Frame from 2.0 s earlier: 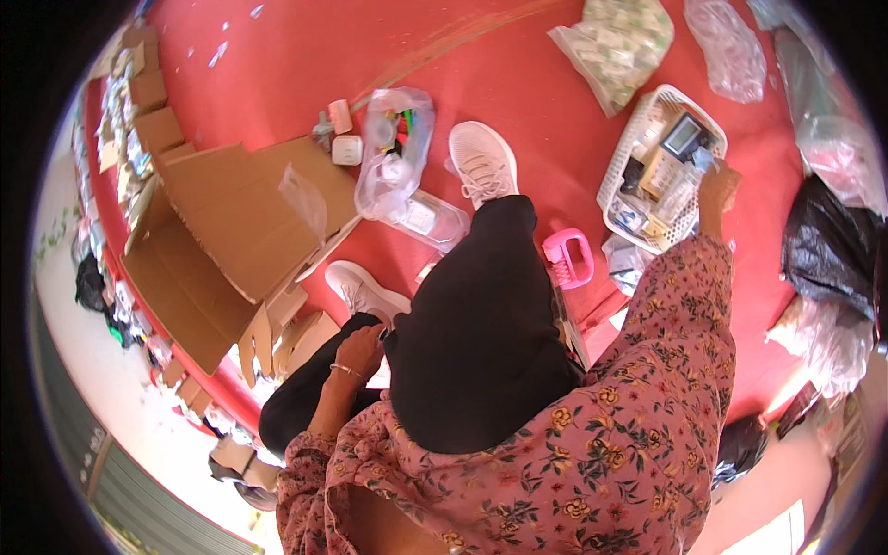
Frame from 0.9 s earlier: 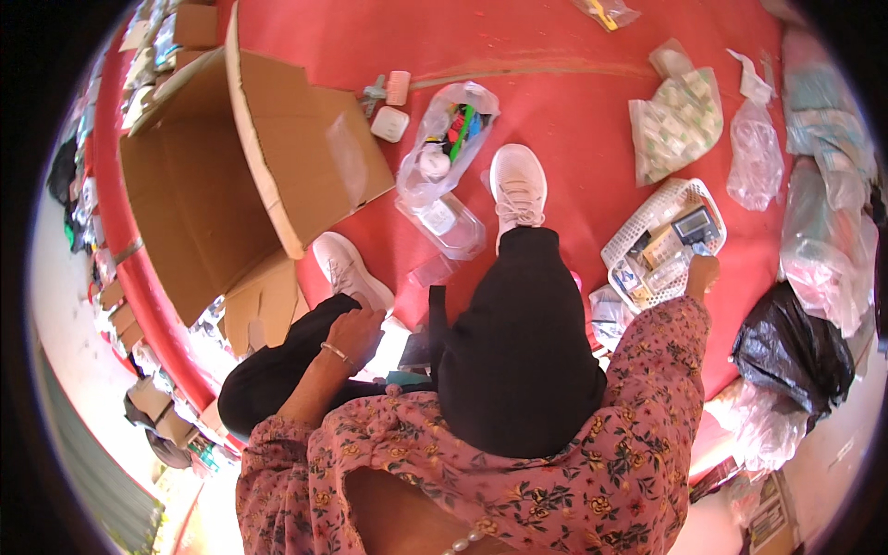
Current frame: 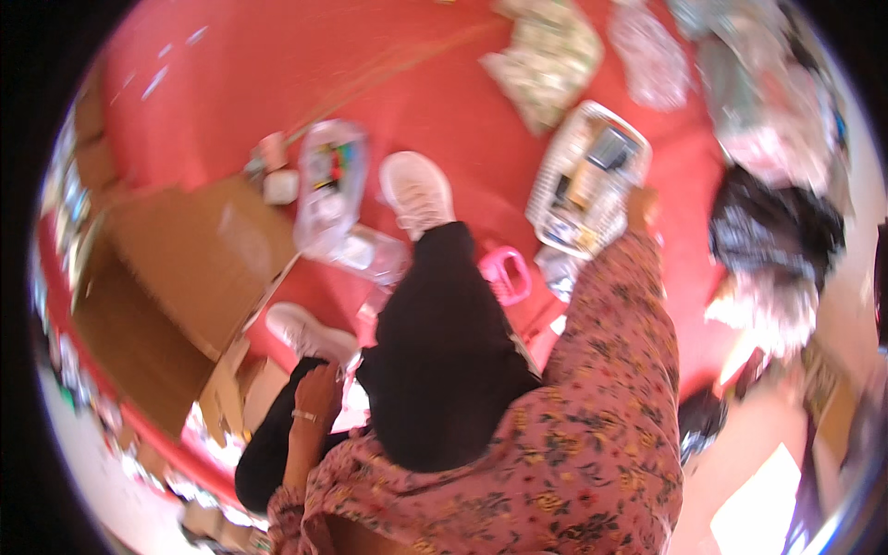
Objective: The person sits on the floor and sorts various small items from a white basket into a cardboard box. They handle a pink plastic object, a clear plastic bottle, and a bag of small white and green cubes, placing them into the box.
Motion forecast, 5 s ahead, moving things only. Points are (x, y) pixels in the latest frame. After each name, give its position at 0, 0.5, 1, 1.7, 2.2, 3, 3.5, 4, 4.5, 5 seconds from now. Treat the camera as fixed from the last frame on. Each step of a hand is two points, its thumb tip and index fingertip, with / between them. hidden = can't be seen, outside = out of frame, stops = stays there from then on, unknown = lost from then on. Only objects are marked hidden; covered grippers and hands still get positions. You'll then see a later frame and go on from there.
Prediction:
small grey-teal packaged item: (255, 166) (255, 166) (390, 164) (603, 199) (615, 205) (630, 204) (631, 205) (603, 228) (594, 222) hidden
left hand: (337, 382)/(331, 373) (352, 377)/(346, 364) (352, 397)/(347, 391) (345, 379)/(341, 370) (339, 396)/(332, 383) (335, 402)/(327, 383) (343, 389)/(338, 370) (351, 384)/(347, 364) (349, 391)/(345, 372) (342, 414)/(337, 396)
right hand: (631, 187)/(639, 196) (306, 92)/(314, 82) (253, 179)/(256, 173) (609, 197)/(600, 200) (616, 207)/(621, 201) (632, 205)/(638, 209) (633, 211)/(634, 212) (604, 232)/(606, 239) (593, 228)/(595, 235) (611, 225)/(616, 225)

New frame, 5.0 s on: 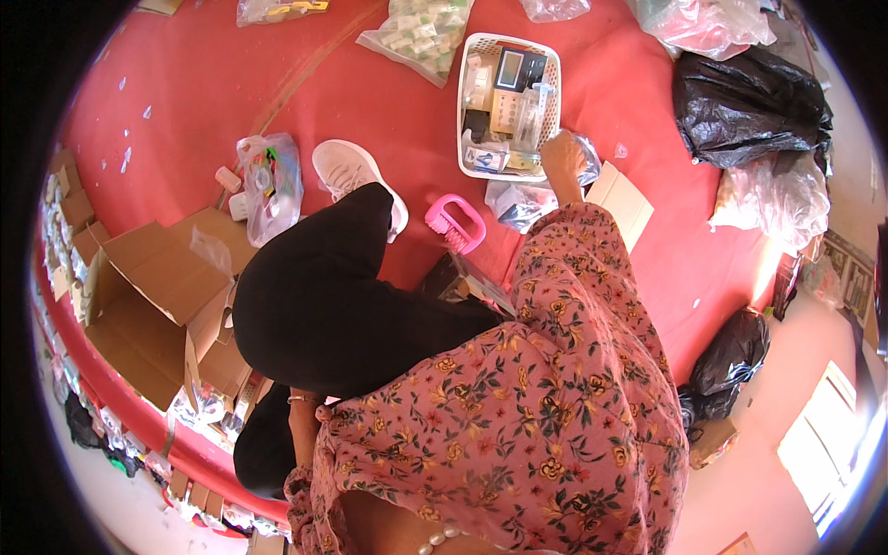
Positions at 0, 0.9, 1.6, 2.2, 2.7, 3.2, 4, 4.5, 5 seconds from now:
clear bag of colorful items: (271, 185) (271, 185) (271, 185) (271, 185) (271, 185) (301, 195) (278, 157) (277, 141) (277, 141)
white square gadget with yellow rim: (239, 205) (239, 205) (239, 205) (239, 205) (239, 205) (239, 205) (239, 205) (266, 227) (300, 213)
left hand: (322, 386)/(316, 371) (322, 404)/(317, 389) (278, 346)/(273, 332) (287, 325)/(286, 320) (331, 358)/(329, 356) (333, 380)/(327, 373) (340, 394)/(332, 379) (342, 397)/(337, 383) (355, 401)/(339, 379)
right hand: (549, 142)/(558, 141) (545, 114)/(545, 106) (498, 258)/(503, 258) (461, 94)/(475, 93) (289, 143)/(269, 126) (295, 241)/(289, 226) (253, 141)/(257, 136) (257, 217)/(249, 217) (304, 207)/(290, 207)

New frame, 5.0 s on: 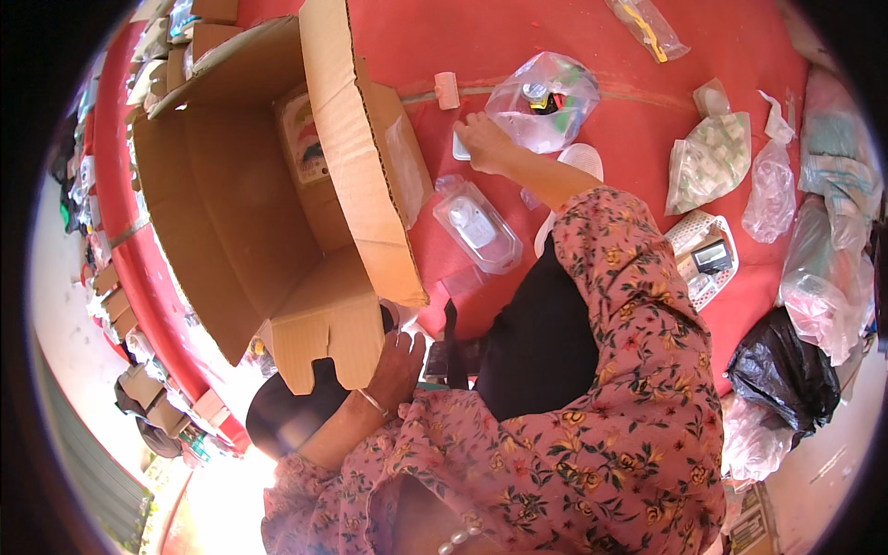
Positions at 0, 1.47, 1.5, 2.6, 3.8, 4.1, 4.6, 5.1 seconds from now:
small grey-teal packaged item: (646, 247) (646, 247) (646, 247) (646, 247) (646, 247) (646, 247) (669, 261) (695, 304)
white square gadget with yellow rim: (462, 144) (441, 325) (438, 325) (394, 252) (376, 253) (376, 255) stops
small peach-pink packet: (447, 90) (445, 81) (443, 82) (631, 273) (645, 267) (651, 272) stops
left hand: (419, 361)/(421, 333) (439, 345)/(428, 303) (440, 345)/(429, 304) (408, 269)/(388, 235) (391, 262)/(372, 232) (391, 266)/(372, 232) (396, 273)/(382, 238) (396, 268)/(376, 234)
right hand: (476, 146)/(462, 133) (440, 118)/(432, 95) (442, 114)/(434, 92) (629, 274)/(616, 260) (643, 274)/(647, 261) (652, 280)/(656, 276) (649, 270)/(653, 259) (637, 276)/(640, 262)

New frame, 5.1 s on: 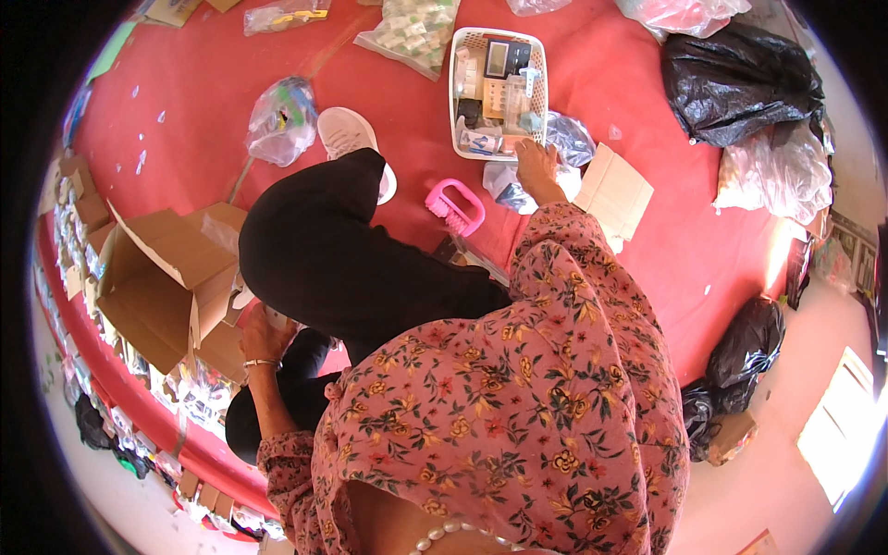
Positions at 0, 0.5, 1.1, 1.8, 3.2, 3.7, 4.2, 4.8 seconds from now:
white square gadget with yellow rim: (276, 318) (241, 268) (222, 251) (215, 247) (515, 84) (504, 100) (495, 121) (494, 117)
left hand: (292, 315)/(267, 303) (229, 293)/(243, 266) (245, 257)/(207, 256) (236, 246)/(188, 245) (269, 279)/(254, 259) (274, 283)/(262, 268) (273, 289)/(263, 278) (274, 288)/(265, 279)
right hand: (526, 161)/(519, 148) (439, 65)/(432, 69) (208, 262)/(215, 228) (211, 243)/(213, 216) (518, 89)/(518, 94) (502, 110)/(517, 99) (503, 116)/(517, 121) (486, 115)/(511, 116)

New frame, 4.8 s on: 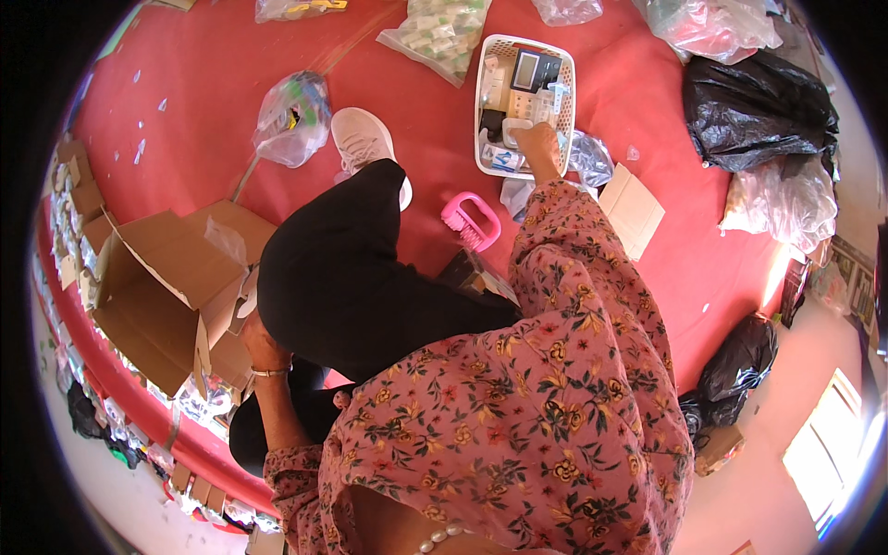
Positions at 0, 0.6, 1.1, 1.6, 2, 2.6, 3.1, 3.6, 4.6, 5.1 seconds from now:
pink plastic roller with handle: (470, 221) (470, 221) (470, 221) (463, 219) (465, 219) (488, 193) (517, 107) (507, 95) stops
left hand: (287, 310)/(277, 300) (291, 312)/(279, 289) (286, 328)/(272, 305) (267, 360)/(260, 346) (256, 378)/(248, 362) (273, 316)/(267, 312) (282, 313)/(274, 306) (282, 311)/(277, 303) stops
right hand: (510, 131)/(534, 133) (509, 137)/(530, 132) (514, 131)/(530, 129) (481, 215)/(485, 209) (483, 218)/(484, 216) (503, 208)/(504, 211) (529, 126)/(530, 128) (515, 113)/(518, 118) (502, 127)/(502, 111) (492, 113)/(497, 110)

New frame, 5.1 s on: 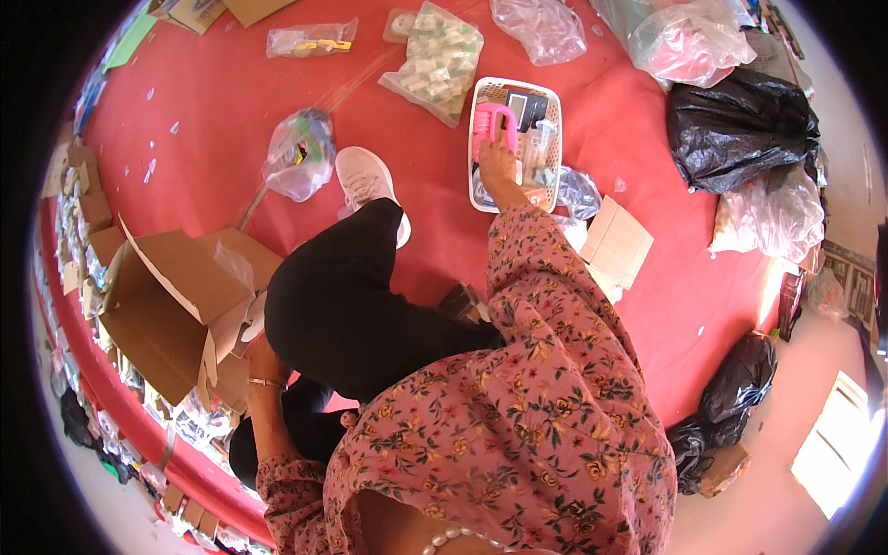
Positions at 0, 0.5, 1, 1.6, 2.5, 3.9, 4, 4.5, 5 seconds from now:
pink plastic roller with handle: (495, 130) (517, 121) (498, 143) (497, 144) (485, 105) (504, 113) (507, 121) (527, 151) (552, 124)
right hand: (485, 152)/(490, 149) (528, 132)/(533, 127) (506, 168)/(505, 170) (490, 144)/(517, 138) (468, 131)/(482, 101) (504, 135)/(499, 115) (510, 148)/(504, 127) (526, 186)/(529, 160) (556, 157)/(556, 134)

